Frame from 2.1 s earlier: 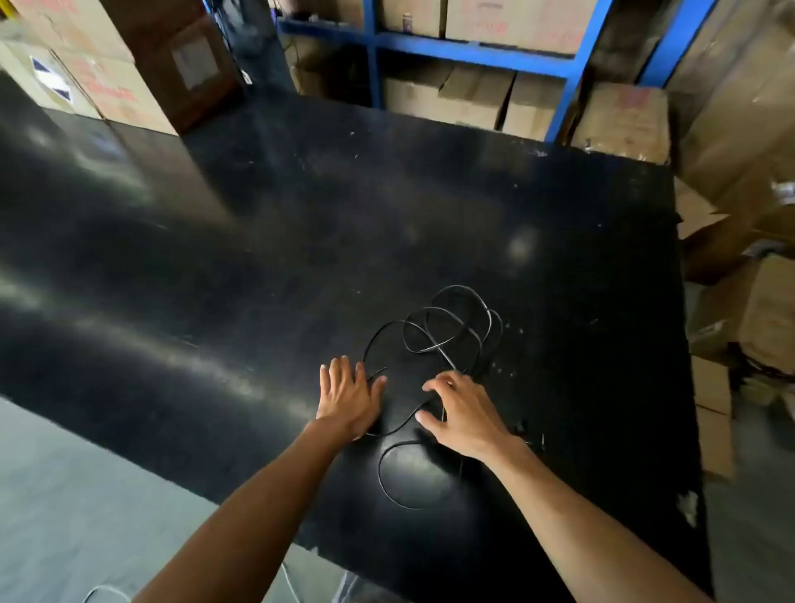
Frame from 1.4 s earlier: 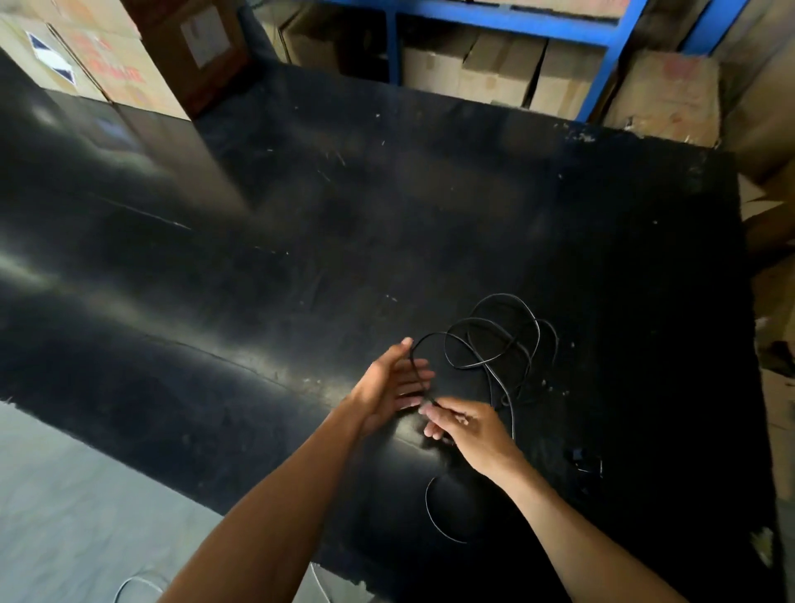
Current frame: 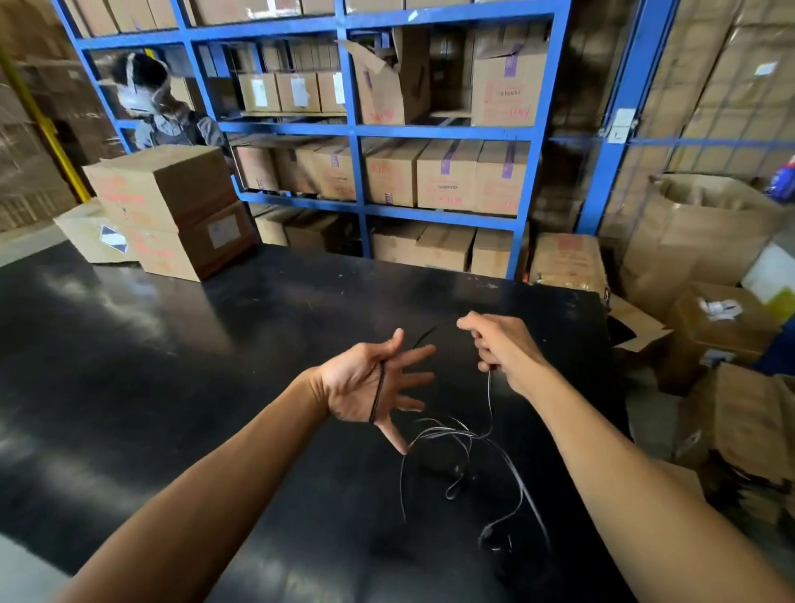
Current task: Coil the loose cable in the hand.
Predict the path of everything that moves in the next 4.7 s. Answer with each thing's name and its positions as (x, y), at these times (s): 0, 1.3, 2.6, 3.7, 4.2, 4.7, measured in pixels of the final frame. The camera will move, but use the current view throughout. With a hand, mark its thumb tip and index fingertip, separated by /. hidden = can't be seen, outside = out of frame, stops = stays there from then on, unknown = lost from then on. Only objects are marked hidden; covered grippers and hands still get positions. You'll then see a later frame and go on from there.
thin black cable: (457, 429) (439, 393) (398, 355) (403, 424) (380, 308) (398, 379)
left hand: (409, 336)/(438, 354) (394, 337)/(418, 362) (369, 297)/(402, 308) (424, 370)/(451, 406) (344, 269)/(383, 263) (384, 318)/(430, 336)
right hand: (458, 322)/(471, 337) (447, 321)/(444, 342) (441, 333)/(430, 335) (442, 357)/(467, 358) (408, 367)/(389, 379) (415, 404)/(430, 396)

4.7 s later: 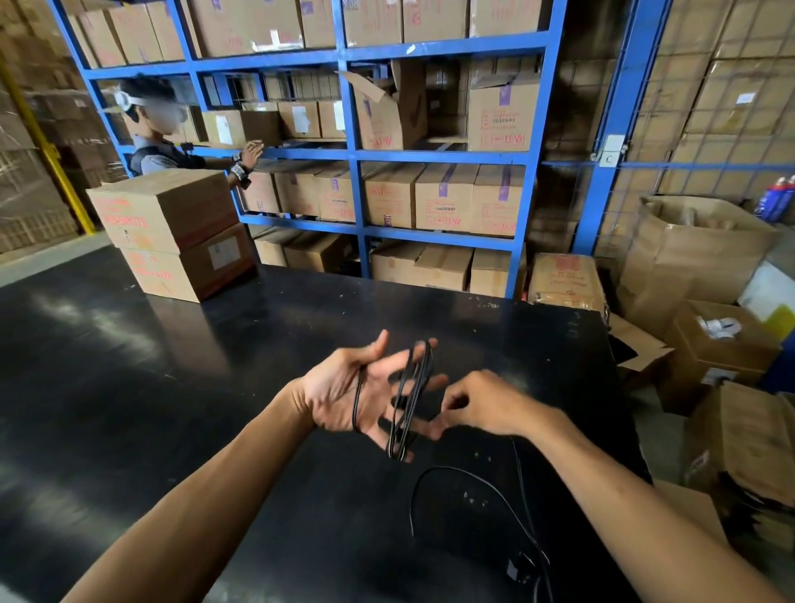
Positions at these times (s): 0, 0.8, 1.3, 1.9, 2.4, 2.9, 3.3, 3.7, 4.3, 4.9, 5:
thin black cable: (407, 400) (381, 322) (413, 440) (405, 330) (387, 287) (423, 395) (402, 392) (395, 334) (433, 442) (439, 410) (439, 411)
left hand: (394, 338)/(441, 355) (344, 287)/(383, 284) (415, 368)/(455, 400) (362, 291)/(405, 288) (339, 254)/(384, 243) (413, 322)/(460, 348) (386, 338)/(420, 354) (359, 297)/(398, 296) (435, 379)/(471, 413) (422, 357)/(460, 375) (423, 357)/(462, 377)
right hand: (425, 426)/(440, 418) (415, 402)/(395, 411) (430, 376)/(446, 378) (422, 408)/(414, 394) (432, 403)/(424, 395) (453, 381)/(444, 388) (445, 349)/(434, 350) (427, 407)/(414, 408) (457, 358)/(456, 367) (453, 394)/(457, 390) (451, 397)/(456, 393)

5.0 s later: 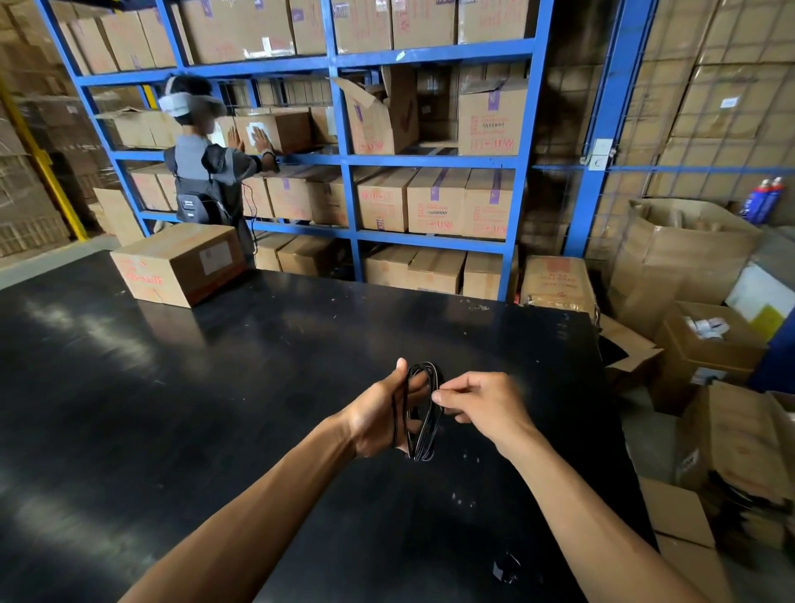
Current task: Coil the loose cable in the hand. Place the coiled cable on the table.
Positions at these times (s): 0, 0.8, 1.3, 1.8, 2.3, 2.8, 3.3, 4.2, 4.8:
thin black cable: (422, 412) (408, 442) (425, 456) (421, 464) (414, 457) (429, 433) (456, 454) (474, 481) (467, 419)
left hand: (406, 358)/(445, 378) (436, 393)/(416, 420) (444, 443)/(431, 441) (443, 453)/(428, 452) (445, 417)/(420, 430) (426, 395)/(431, 402) (447, 412)/(447, 429) (463, 430)/(470, 446) (445, 385)/(452, 399)
right hand: (434, 398)/(438, 393) (455, 400)/(442, 388) (437, 418)/(433, 407) (435, 430)/(436, 426) (450, 411)/(431, 400) (452, 396)/(444, 384) (470, 407)/(457, 408) (478, 426)/(466, 427) (491, 403)/(471, 412)

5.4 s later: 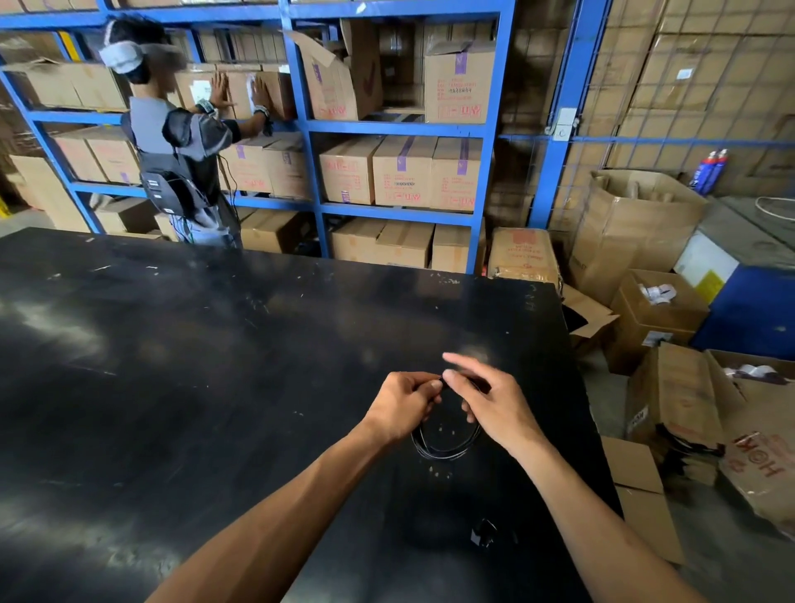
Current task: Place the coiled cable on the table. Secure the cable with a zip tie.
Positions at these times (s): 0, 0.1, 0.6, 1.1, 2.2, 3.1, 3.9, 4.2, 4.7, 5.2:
thin black cable: (446, 423) (448, 426) (445, 428) (450, 463) (450, 470) (486, 460) (492, 441) (498, 431) (468, 420) (489, 440)
glossy black tie strip: (479, 535) (479, 535) (479, 535) (479, 535) (480, 462) (490, 405) (509, 404) (519, 392) (490, 423) (486, 482)
left hand: (435, 383)/(451, 389) (441, 385)/(455, 394) (441, 393)/(447, 392) (439, 432)/(442, 439) (439, 438)/(443, 441) (485, 421)/(498, 419) (496, 415)/(501, 410) (478, 403)/(486, 415) (458, 393)/(467, 418) (474, 404)/(486, 406)
right hand: (445, 373)/(443, 354) (449, 375)/(444, 371) (455, 385)/(452, 379) (475, 421)/(465, 427) (481, 471)/(473, 465) (515, 437)/(509, 409) (509, 413)/(508, 397) (517, 394)/(511, 382) (489, 428)/(492, 430) (502, 411)/(498, 418)

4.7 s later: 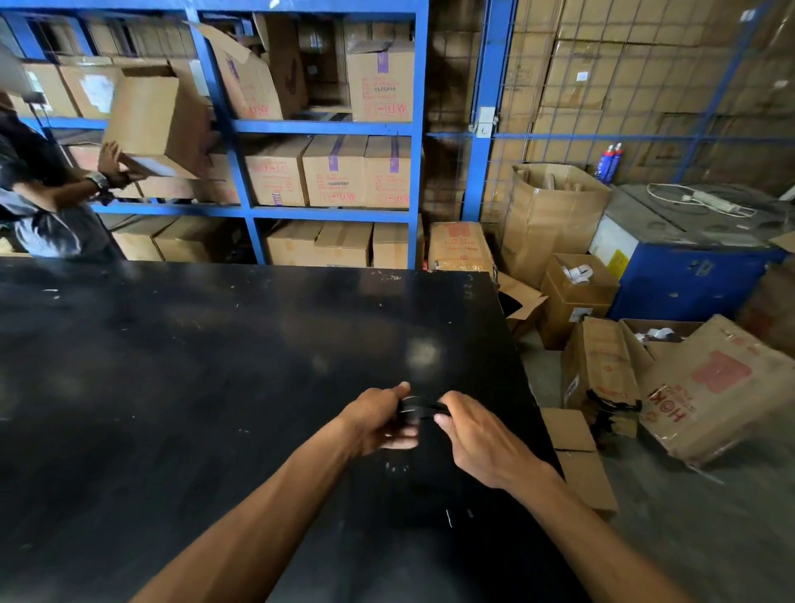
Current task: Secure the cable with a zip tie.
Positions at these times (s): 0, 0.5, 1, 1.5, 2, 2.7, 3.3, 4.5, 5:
thin black cable: (416, 410) (438, 427) (405, 475) (404, 497) (428, 486) (428, 451) (423, 438) (436, 458) (441, 456)
glossy black tie strip: (437, 410) (438, 467) (393, 513) (391, 535) (422, 525) (430, 483) (430, 470) (439, 496) (420, 490)
glossy black tie strip: (458, 517) (458, 517) (458, 517) (447, 495) (429, 429) (423, 400) (423, 405) (428, 401) (458, 416)
left hand: (405, 385)/(415, 409) (421, 394)/(433, 394) (391, 439)/(400, 440) (388, 462)/(399, 468) (406, 454)/(416, 451) (419, 402)/(424, 419) (413, 402)/(412, 414) (417, 405)/(420, 405) (432, 455)/(435, 451)
right hand: (437, 415)/(439, 417) (448, 397)/(445, 405) (458, 463)/(457, 471) (462, 509)/(457, 496) (435, 430)/(431, 433) (429, 419)/(423, 426) (424, 421)/(446, 407) (436, 413)/(426, 423) (454, 426)/(451, 432)

